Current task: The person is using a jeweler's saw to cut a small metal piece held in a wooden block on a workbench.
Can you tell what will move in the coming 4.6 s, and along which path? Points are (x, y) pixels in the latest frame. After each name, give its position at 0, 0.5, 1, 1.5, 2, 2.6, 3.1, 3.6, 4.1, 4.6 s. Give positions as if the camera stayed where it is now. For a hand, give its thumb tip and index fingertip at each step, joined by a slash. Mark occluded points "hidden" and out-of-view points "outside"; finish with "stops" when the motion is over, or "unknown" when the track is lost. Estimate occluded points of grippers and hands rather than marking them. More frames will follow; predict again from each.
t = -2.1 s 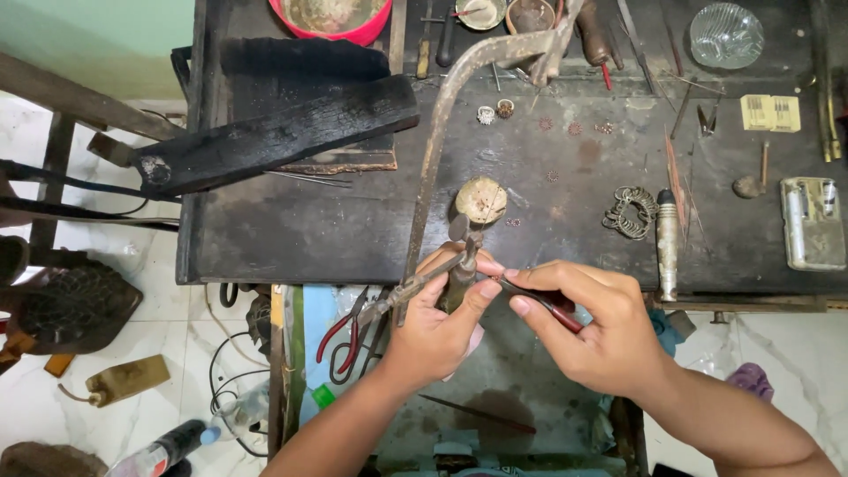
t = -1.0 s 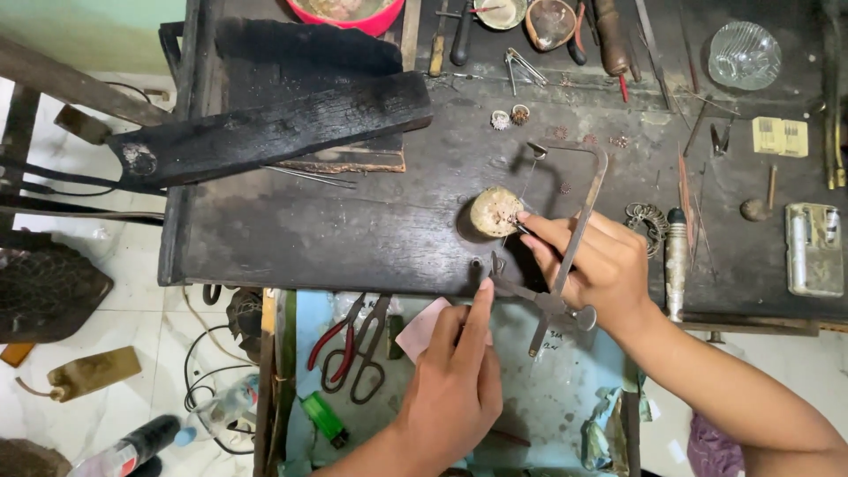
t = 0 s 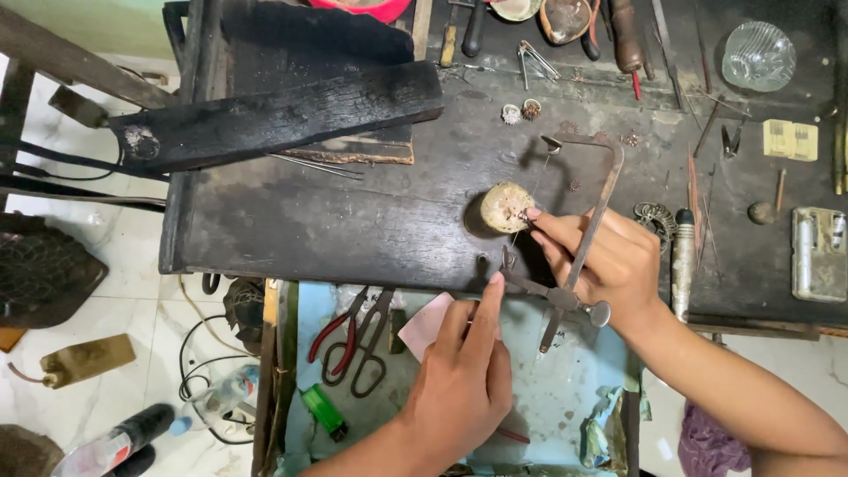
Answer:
jeweler's saw with green handle: (553, 265) (542, 293) (542, 295) (547, 284) (537, 299) (530, 297) (501, 270) (473, 274) (470, 274) (470, 267)
left hand: (496, 342)/(497, 280) (484, 370)/(483, 310) (489, 369)/(484, 313) (496, 355)/(491, 302) (490, 375)/(485, 318) (486, 369)/(482, 313) (489, 347)/(485, 295) (483, 361)/(479, 312) (474, 357)/(473, 308) (477, 344)/(480, 291)

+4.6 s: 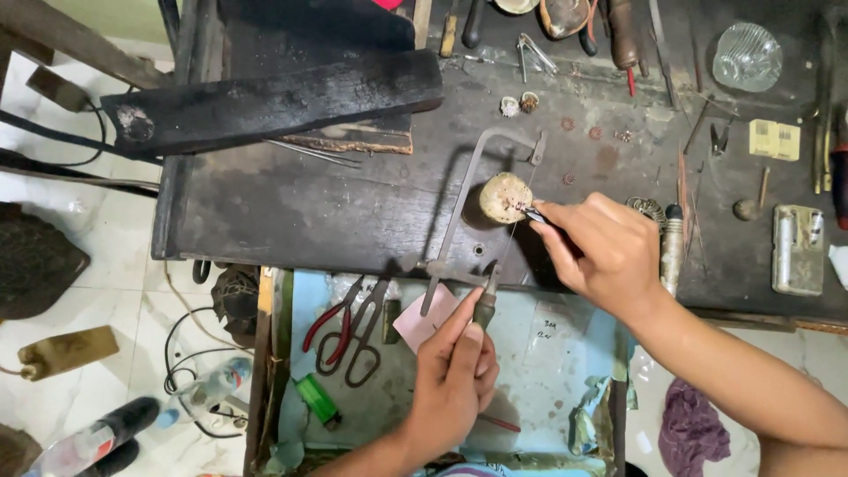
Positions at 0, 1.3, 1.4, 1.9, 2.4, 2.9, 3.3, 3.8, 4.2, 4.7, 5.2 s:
jeweler's saw with green handle: (469, 256) (469, 265) (468, 267) (386, 227) (430, 223) (425, 208) (410, 184) (379, 204) (326, 229) (337, 228) (354, 218)
small red-handled pliers: (549, 224) (549, 225) (550, 224) (580, 240) (597, 351) (585, 355) (572, 381) (554, 414) stops
small copper jewelry piece: (521, 207) (522, 208) (522, 207) (537, 218) (551, 330) (538, 328) (508, 307) (537, 337) (550, 352) (552, 345) (554, 342)
left hand: (475, 331)/(477, 280) (475, 338)/(474, 290) (473, 341)/(474, 295) (463, 321)/(440, 274) (531, 337)/(511, 274) (522, 332)/(504, 268) (505, 305)/(489, 242) (525, 340)/(477, 275) (533, 357)/(487, 314) (536, 354)/(491, 308) (547, 358)/(496, 308)
right hand: (535, 220)/(541, 209) (536, 221)/(542, 209) (537, 221)/(543, 209) (561, 234)/(567, 218) (583, 348)/(584, 316) (581, 354)/(570, 321) (468, 357)/(445, 345) (544, 359)/(548, 336) (567, 361)/(553, 343) (570, 350)/(550, 335) (573, 338)/(543, 333)

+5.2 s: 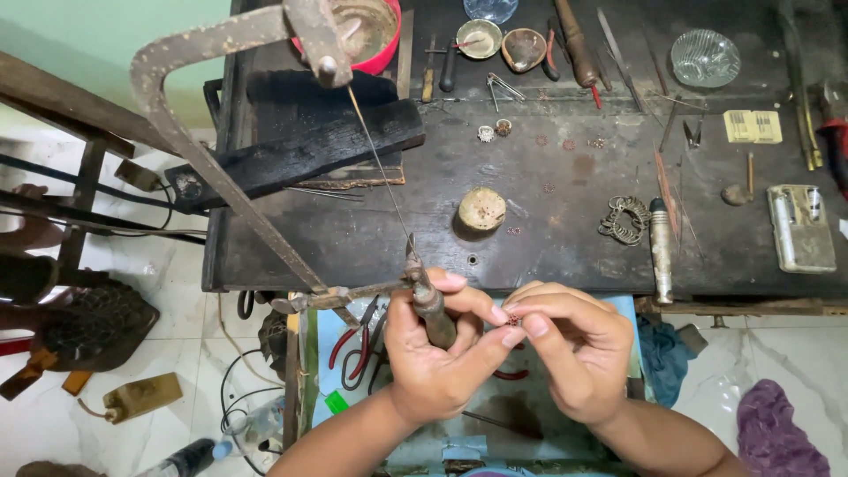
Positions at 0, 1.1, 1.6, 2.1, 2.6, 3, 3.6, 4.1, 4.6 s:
jeweler's saw with green handle: (338, 232) (351, 241) (367, 229) (369, 229) (370, 213) (378, 246) (370, 231) stops
small copper jewelry piece: (515, 321) (519, 325) (517, 317) (517, 313) (526, 268) (553, 207) (614, 205) (537, 224) hidden
left hand: (512, 336)/(457, 293) (508, 334)/(467, 299) (508, 329)/(469, 292) (505, 325)/(466, 291) (415, 280)/(411, 249) (381, 295)/(386, 282) (332, 268)/(324, 253) (356, 281)/(350, 265) (440, 317)/(440, 300)
right hand: (531, 316)/(510, 316) (532, 326)/(516, 314) (527, 318)/(521, 309) (527, 315)/(523, 305) (533, 282)/(534, 263) (559, 213)/(551, 204) (619, 208)/(621, 206) (548, 234)/(532, 208) (527, 243)/(519, 207)

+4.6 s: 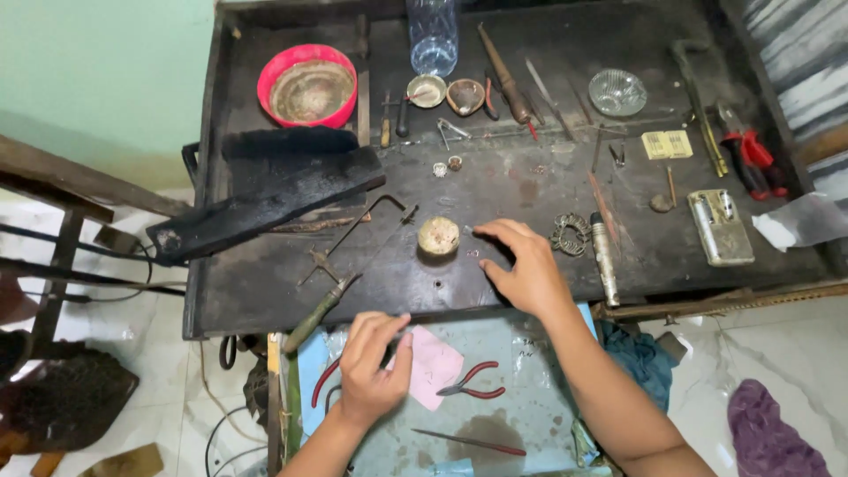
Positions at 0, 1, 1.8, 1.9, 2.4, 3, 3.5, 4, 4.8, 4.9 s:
left hand: (407, 334)/(406, 319) (461, 322)/(457, 324) (463, 325)/(461, 323) (462, 324)/(460, 322) (462, 324)/(460, 322) (462, 321)/(454, 325) (461, 321)/(457, 324) (462, 321)/(454, 327) (440, 300)/(433, 281) (440, 297)/(443, 283)
right hand: (485, 261)/(474, 230) (481, 239)/(484, 226) (467, 257)/(461, 251) (468, 254)/(460, 250) (474, 263)/(465, 222) (497, 256)/(487, 227) (490, 260)/(483, 223) (477, 264)/(468, 239) (444, 287)/(439, 276) (446, 287)/(439, 271)

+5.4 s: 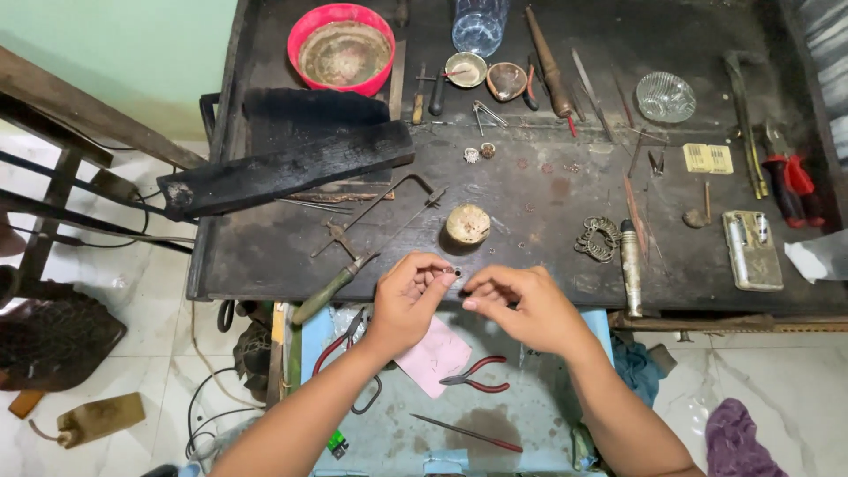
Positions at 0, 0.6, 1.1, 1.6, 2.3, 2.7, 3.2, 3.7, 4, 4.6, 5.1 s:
small red-handled pliers: (474, 376) (474, 376) (474, 376) (469, 377) (468, 373) (481, 304) (494, 284) (486, 287) stops
right hand: (471, 303)/(466, 292) (483, 353)/(480, 350) (467, 361)/(467, 350) (474, 392)/(471, 368) (470, 380)/(447, 368) (486, 293)/(461, 274) (479, 278)/(473, 255) (475, 289)/(462, 272) stops

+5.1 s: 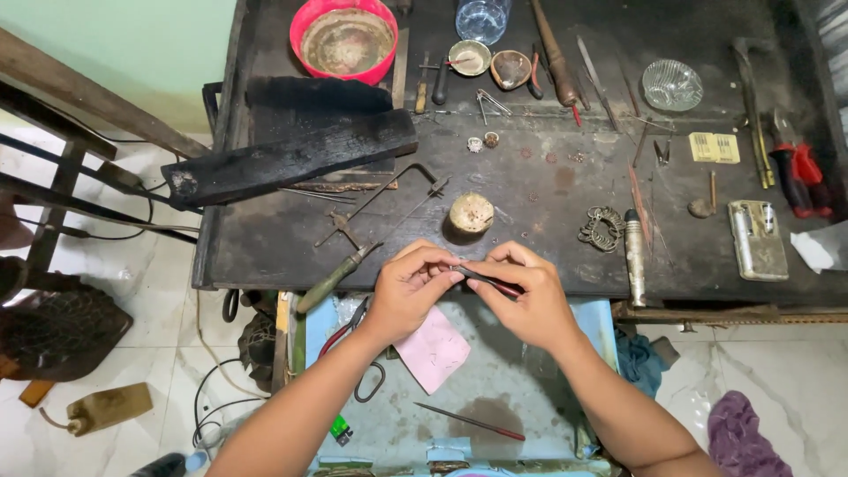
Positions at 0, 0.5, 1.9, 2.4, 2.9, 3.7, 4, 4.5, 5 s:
right hand: (473, 281)/(463, 266) (473, 283)/(465, 263) (331, 434)/(335, 357) unknown

